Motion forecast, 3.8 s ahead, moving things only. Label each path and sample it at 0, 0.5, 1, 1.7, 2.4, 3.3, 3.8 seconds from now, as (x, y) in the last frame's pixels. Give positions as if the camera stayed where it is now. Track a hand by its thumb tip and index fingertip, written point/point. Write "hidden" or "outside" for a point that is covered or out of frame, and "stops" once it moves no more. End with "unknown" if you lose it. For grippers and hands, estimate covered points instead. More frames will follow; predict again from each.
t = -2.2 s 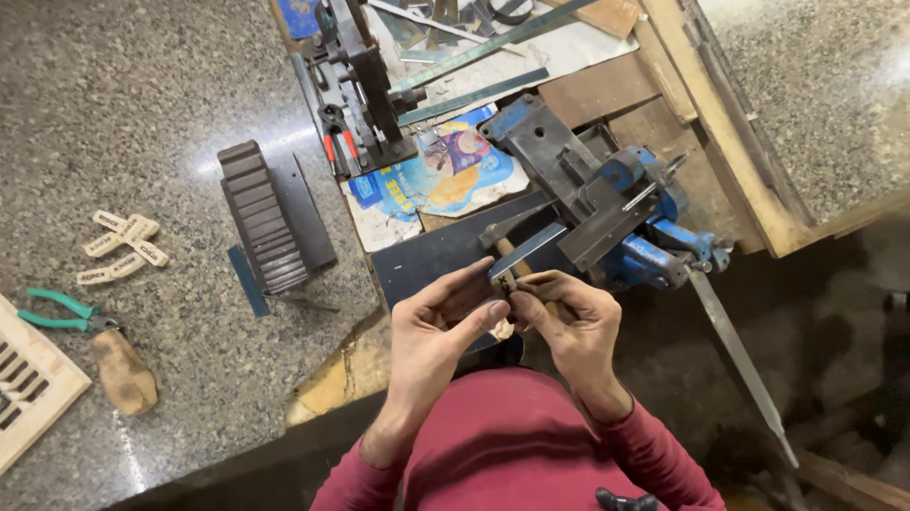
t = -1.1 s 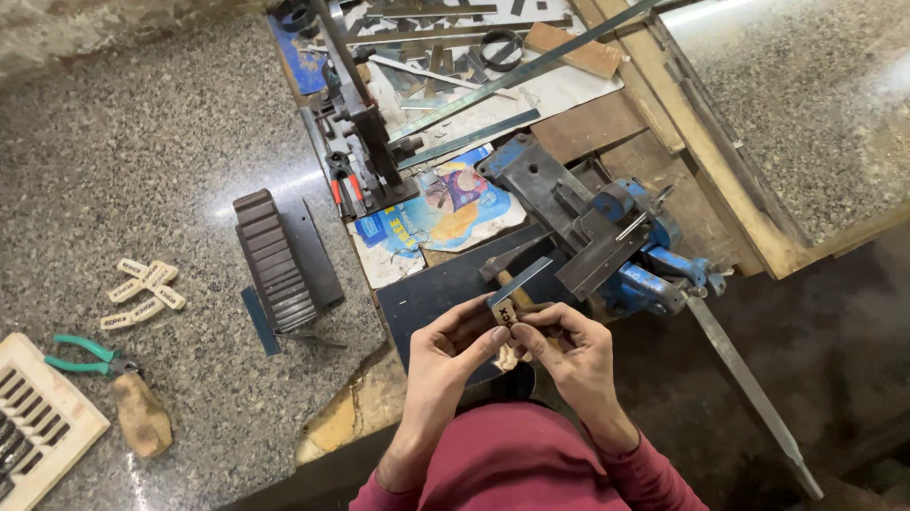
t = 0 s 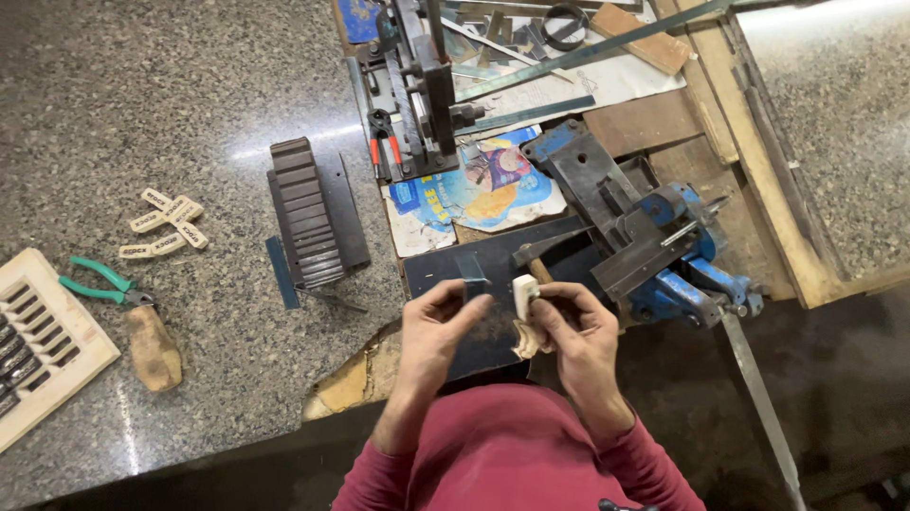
bent blue steel strip: (472, 275) (440, 228) outside outside outside (496, 159) (522, 271)
small cream lettered block: (526, 297) (495, 309) stops
wooden-handled hammer: (543, 277) (558, 299) (541, 274) (482, 23) (492, 67) (563, 270) (616, 272)
left hand: (484, 306)/(483, 285) (426, 265)/(423, 241) outside outside outside (475, 193)/(478, 154) (496, 292)/(499, 269)
right hand: (541, 305)/(539, 291) (528, 312)/(541, 296) (537, 289)/(537, 264) (476, 75)/(502, 22) (478, 109)/(482, 71) (561, 289)/(571, 260) (548, 267)/(548, 245)

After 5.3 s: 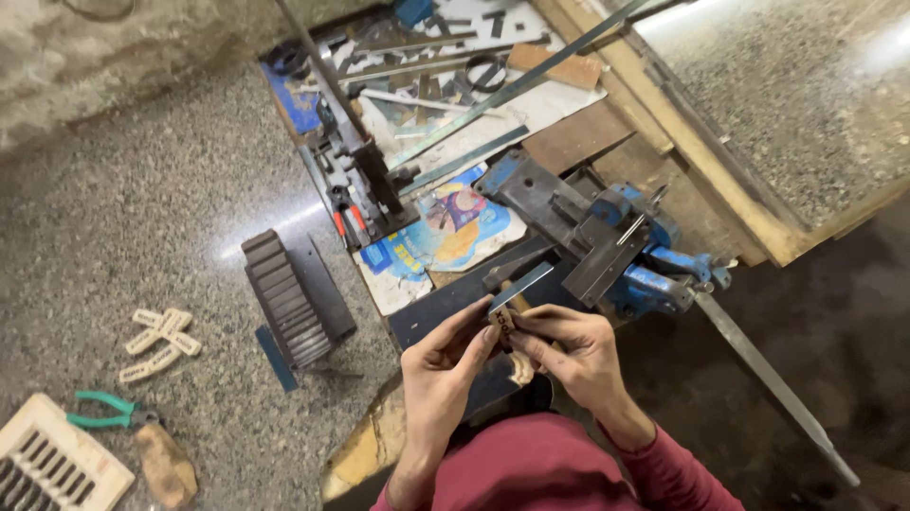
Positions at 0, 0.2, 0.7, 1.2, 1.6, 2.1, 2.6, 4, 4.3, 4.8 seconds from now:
bent blue steel strip: (516, 288) (520, 284) (543, 287) (552, 286) (561, 287) (564, 290) (558, 288) (331, 99) (295, 22) (276, 41)
small cream lettered block: (503, 322) (508, 326) (528, 327) (537, 327) (542, 324) (540, 320) (537, 322) (484, 335) stops
wooden-handled hammer: (519, 304) (519, 304) (519, 304) (519, 304) (519, 304) (519, 304) (519, 304) (522, 307) (483, 246) (400, 131)
left hand: (489, 335)/(484, 301) (493, 329)/(492, 299) (516, 333)/(510, 300) (527, 341)/(519, 303) (536, 348)/(524, 301) (537, 348)/(524, 303) (528, 343)/(518, 298) (311, 145)/(308, 126) (284, 46)/(279, 24) (268, 52)/(262, 32)
right hand: (519, 340)/(512, 324) (528, 338)/(520, 322) (546, 342)/(541, 324) (562, 345)/(550, 321) (564, 348)/(561, 312) (553, 338)/(552, 314) (551, 339)/(552, 318) (516, 311)/(515, 291) (490, 281)/(500, 235) (399, 152)/(396, 117)

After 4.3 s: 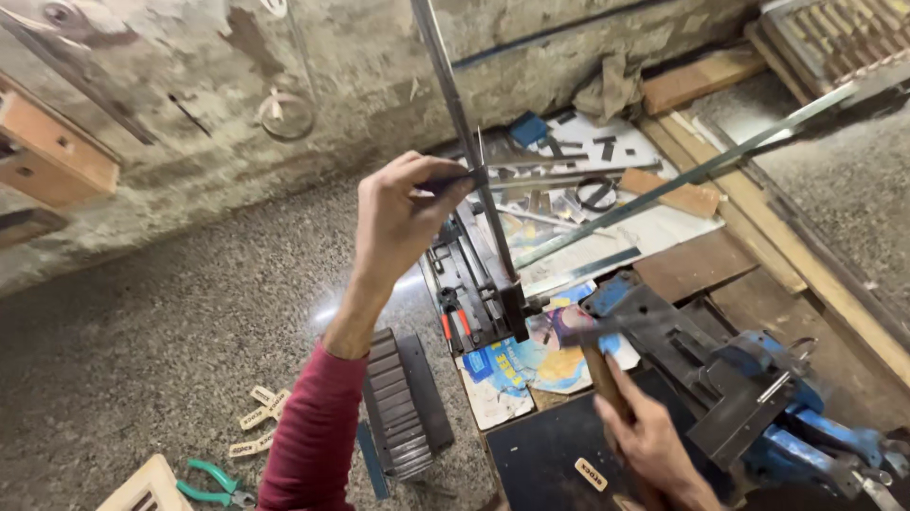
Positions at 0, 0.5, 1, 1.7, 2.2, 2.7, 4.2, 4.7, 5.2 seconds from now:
bent blue steel strip: (481, 165) (459, 179) (461, 184) (469, 193) (534, 370) (579, 440) (617, 452) (627, 458) (624, 497)
small cream lettered block: (590, 474) (590, 474) (590, 474) (590, 474) (590, 474) hidden (600, 484) (613, 506) outside
wooden-handled hammer: (606, 380) (557, 271) (547, 247) (591, 338) (638, 459) (652, 487) stops
left hand: (466, 185)/(466, 165) (449, 188)/(448, 170) (455, 190)/(454, 174) (457, 204)/(457, 184) (509, 405)/(501, 369) (573, 499)/(559, 461) (600, 510)/(586, 465) outside/(595, 475) outside
right hand: (600, 414)/(612, 362) (532, 274)/(536, 241) (524, 263)/(535, 226) (586, 358)/(601, 317) (636, 468)/(638, 437) outside/(604, 510) outside/(621, 498) outside/(636, 510) outside/(649, 507)

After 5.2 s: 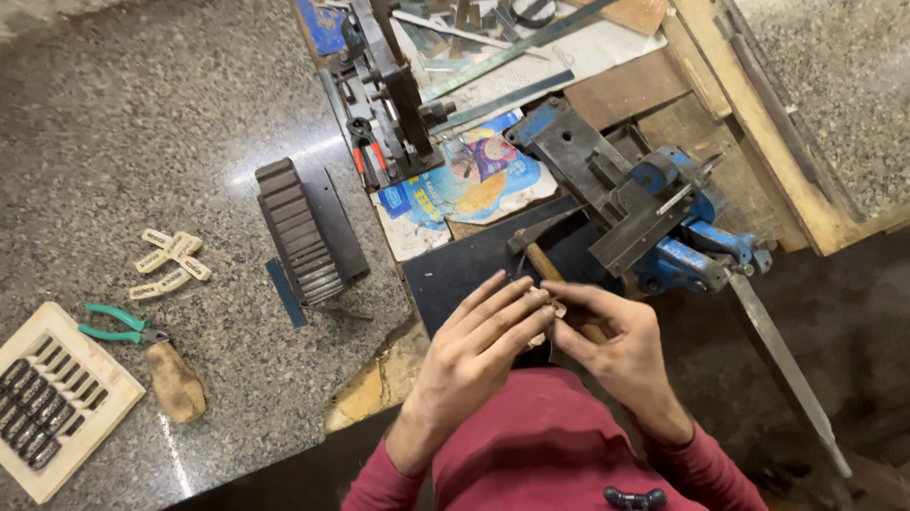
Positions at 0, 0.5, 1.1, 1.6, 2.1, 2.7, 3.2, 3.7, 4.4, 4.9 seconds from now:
bent blue steel strip: (519, 270) (530, 301) (529, 304) (526, 299) (522, 296) (532, 278) (540, 263) (480, 266) (499, 257) (571, 299)
small cream lettered block: (549, 302) (540, 306) (545, 323) (542, 318) (537, 303) (531, 299) (526, 310) (504, 294) hidden hidden
left hand: (523, 327)/(543, 296) (527, 329)/(528, 295) (527, 327)/(531, 292) (525, 319)/(527, 283) (516, 319)/(514, 282) (522, 321)/(542, 312) (517, 314)/(506, 277) (488, 308)/(486, 292) (512, 308)/(505, 292) (563, 308)/(570, 265)
right hand: (550, 321)/(548, 287) (551, 315)/(543, 297) (554, 315)/(545, 301) (549, 306)/(542, 292) (540, 313)/(536, 287) (548, 324)/(543, 296) (535, 334)/(538, 310) (511, 306)/(516, 292) (593, 227)/(601, 174) (592, 308)/(592, 302)

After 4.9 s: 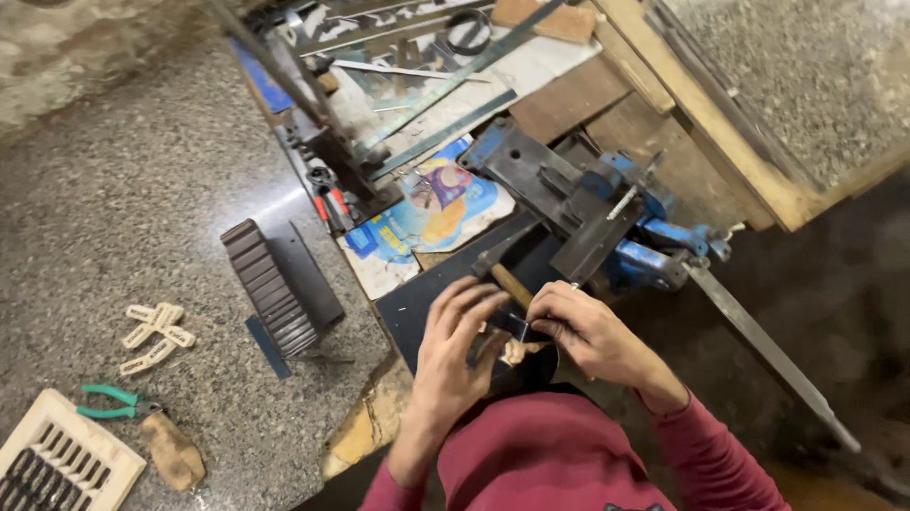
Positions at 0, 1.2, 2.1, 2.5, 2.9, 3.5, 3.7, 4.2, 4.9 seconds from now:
bent blue steel strip: (512, 325) (540, 174) (544, 156) (552, 163) (500, 213) (411, 298) (388, 317) (427, 315) (494, 321)
small cream lettered block: hidden hidden (467, 325) (467, 325) (467, 325) (467, 325) (465, 320) (466, 324) (506, 355)
long steel bender lever: (771, 352) (763, 363) (744, 359) (742, 359) (766, 365) stops
left hand: (503, 336)/(497, 296) (539, 171)/(541, 161) (530, 175)/(541, 164) (521, 156)/(541, 149) (586, 234)/(610, 218) (410, 320)/(410, 311) (382, 339)/(381, 329) (412, 348)/(409, 338) (469, 357)/(464, 344)
right hand: (538, 328)/(537, 322) (833, 413)/(859, 423) (790, 408)/(800, 405) (808, 425)/(831, 422) (681, 280)/(700, 235) (465, 331)/(461, 312) (456, 335)/(458, 319) (471, 336)/(466, 321) (514, 381)/(513, 367)

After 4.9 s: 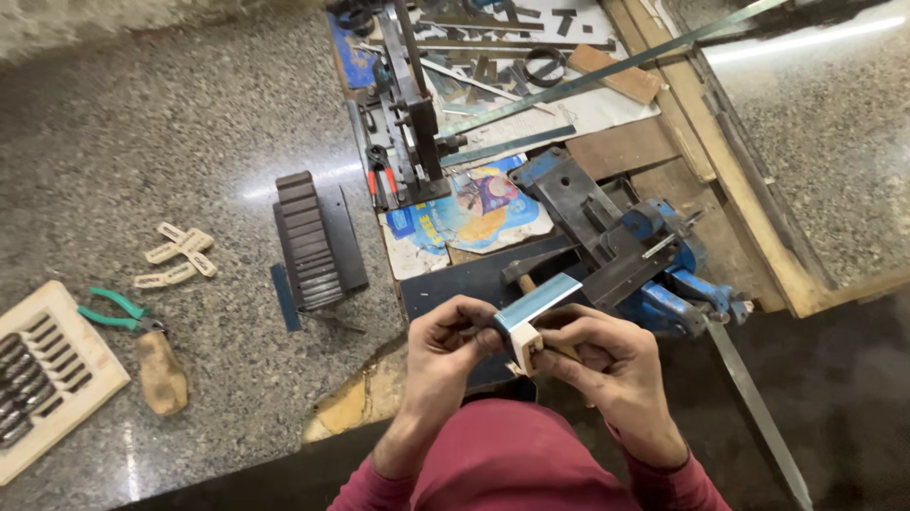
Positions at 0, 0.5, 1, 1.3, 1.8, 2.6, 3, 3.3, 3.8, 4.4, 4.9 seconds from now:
bent blue steel strip: (532, 304) (559, 301) (565, 296) (580, 309) (592, 306) (593, 287) (588, 294) (586, 297) (590, 291) (595, 283) (591, 277)
small cream lettered block: (525, 346) (539, 338) (536, 317) (542, 325) (551, 321) (556, 320) (558, 327) (556, 329) (556, 318) (561, 305) (559, 297)
left hand: (499, 332)/(498, 318) (520, 345)/(514, 302) (541, 343)/(537, 294) (543, 339)/(549, 292) (558, 335)/(563, 295) (557, 331)/(555, 288) (553, 334)/(550, 291) (552, 338)/(549, 297) (553, 330)/(547, 287) (558, 314)/(556, 279) (555, 309)/(550, 276)
right hand: (541, 360)/(543, 347) (557, 357)/(560, 340) (551, 341)/(551, 323) (556, 342)/(560, 326) (570, 340)/(572, 326) (580, 334)/(575, 313) (575, 338)/(574, 312) (574, 340)/(574, 311) (567, 340)/(575, 305) (575, 321)/(581, 298) (570, 313)/(577, 288)

